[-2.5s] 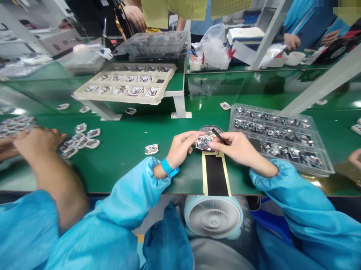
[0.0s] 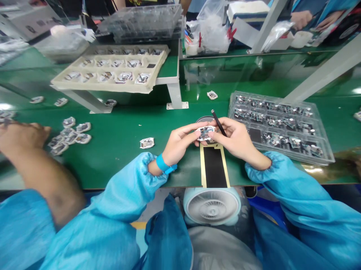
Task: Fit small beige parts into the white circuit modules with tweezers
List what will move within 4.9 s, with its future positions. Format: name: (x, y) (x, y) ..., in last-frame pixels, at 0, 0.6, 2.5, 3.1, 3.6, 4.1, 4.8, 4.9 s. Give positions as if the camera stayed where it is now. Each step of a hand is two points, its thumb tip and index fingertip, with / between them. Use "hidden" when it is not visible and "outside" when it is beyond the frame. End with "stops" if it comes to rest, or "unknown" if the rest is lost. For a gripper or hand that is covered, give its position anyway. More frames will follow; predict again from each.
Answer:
black tweezers: (219, 124) (215, 126) (252, 105) (234, 117) (237, 126) (237, 124) (228, 125) (224, 124)
white circuit module: (205, 133) (203, 134) hidden (145, 88) stops
white circuit module: (212, 94) (212, 94) (212, 94) (206, 93) (204, 125) stops
right hand: (207, 135)/(208, 126) (204, 135)/(206, 130) (244, 109)/(235, 117) (225, 120)/(224, 120) (222, 132)/(223, 129) (221, 129)/(222, 125) (216, 130)/(216, 128) (217, 129)/(217, 127)

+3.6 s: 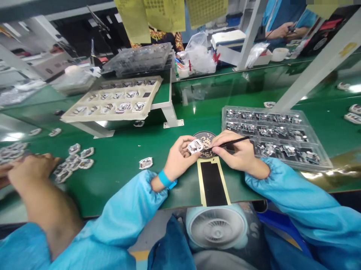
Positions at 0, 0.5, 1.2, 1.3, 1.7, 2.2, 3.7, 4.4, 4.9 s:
black tweezers: (227, 143) (226, 141) (219, 142) (215, 142) (220, 142) (254, 112) (216, 133) (211, 137) (211, 137)
left hand: (201, 154)/(195, 141) (202, 155)/(198, 141) (200, 155)/(199, 139) (201, 155)/(199, 139) (201, 152)/(196, 136) (197, 147)/(194, 134) (193, 147)/(195, 138) (199, 150)/(196, 134) (199, 150)/(197, 134)
right hand: (214, 149)/(214, 147) (213, 146)/(213, 143) (208, 147)/(209, 145) (209, 147)/(209, 144) (209, 146)/(211, 144) (242, 110)/(234, 122) (205, 143)/(211, 144) (199, 146)/(202, 149) (200, 146)/(203, 149)

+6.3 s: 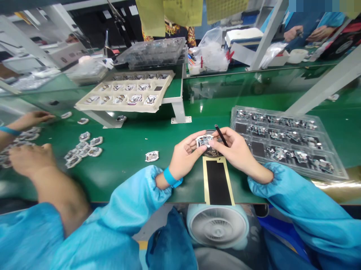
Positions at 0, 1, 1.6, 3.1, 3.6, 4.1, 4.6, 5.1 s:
black tweezers: (221, 136) (220, 139) (217, 139) (218, 139) (228, 133) (243, 122) (230, 135) (228, 136)
white circuit module: (204, 141) (207, 143) (205, 146) hidden hidden (158, 113) stops
white circuit module: (152, 156) (152, 156) (152, 156) (152, 156) (154, 157) (205, 142) (205, 147) (205, 147)
left hand: (208, 147)/(205, 132) (210, 147)/(206, 138) (211, 148)/(206, 146) unknown
right hand: (208, 145)/(213, 137) (208, 145)/(209, 142) (207, 146)/(210, 144) (214, 140)/(215, 137) (221, 134)/(219, 134) (239, 123)/(228, 129) (227, 135)/(221, 137) (225, 135)/(220, 138)

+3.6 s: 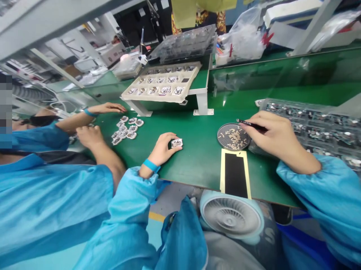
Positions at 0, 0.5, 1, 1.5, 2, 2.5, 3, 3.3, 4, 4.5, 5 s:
black tweezers: (252, 125) (272, 113) (254, 126) (252, 128) (254, 125) (323, 94) (304, 119) (311, 115) (248, 132) (245, 131) (245, 129)
white circuit module: (177, 143) (226, 132) (225, 137) (225, 137) (225, 139) (226, 138) (225, 136) (224, 135) (223, 131) (225, 130) (226, 130)
left hand: (181, 148)/(179, 139) (233, 139)/(233, 129) (224, 141)/(231, 132) (224, 141)/(230, 131) (225, 142)/(232, 134) (228, 141)/(232, 133) (229, 134)/(225, 134) (227, 128)/(226, 132) (227, 129)/(225, 126) (221, 124)/(226, 123) (229, 137)/(228, 123)
right hand: (244, 126)/(241, 126) (267, 114)/(252, 121) (251, 126)/(243, 129) (249, 127)/(242, 130) (257, 121)/(249, 129) (324, 82)/(303, 98) (290, 127)/(296, 123) (293, 123)/(305, 122) (230, 138)/(233, 143) (228, 134)/(231, 141) (229, 133)/(234, 137)

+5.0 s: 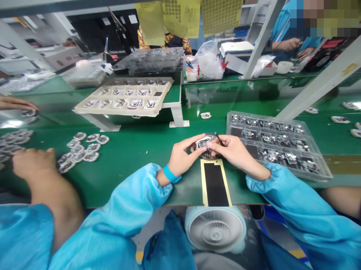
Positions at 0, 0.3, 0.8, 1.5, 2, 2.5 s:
black tweezers: (219, 140) (220, 139) (218, 147) (215, 149) (220, 146) (219, 142)
right hand: (206, 146)/(211, 148) (206, 146)/(211, 140) (208, 149)/(205, 142) (212, 150)/(205, 146) (210, 149)/(208, 137) (207, 148)/(209, 146)

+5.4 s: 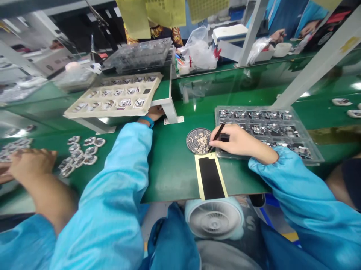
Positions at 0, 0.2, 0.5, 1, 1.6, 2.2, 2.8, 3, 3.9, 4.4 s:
black tweezers: (217, 137) (218, 137) (216, 137) (224, 130) (216, 142) (216, 143) (220, 135) (218, 136) (246, 124) (244, 117)
white circuit module: hidden (153, 122) (186, 149) (195, 141) (189, 142) stops
small circuit board: hidden hidden hidden hidden hidden hidden hidden hidden (241, 129) (235, 121)
right hand: (210, 143)/(210, 142) (212, 144)/(214, 144) (210, 145)/(213, 144) (213, 138)/(214, 137) (209, 149)/(211, 148) (210, 149)/(211, 148) (206, 141)/(207, 140) (207, 141)/(209, 140) (239, 130)/(240, 125) (229, 122)/(234, 122)

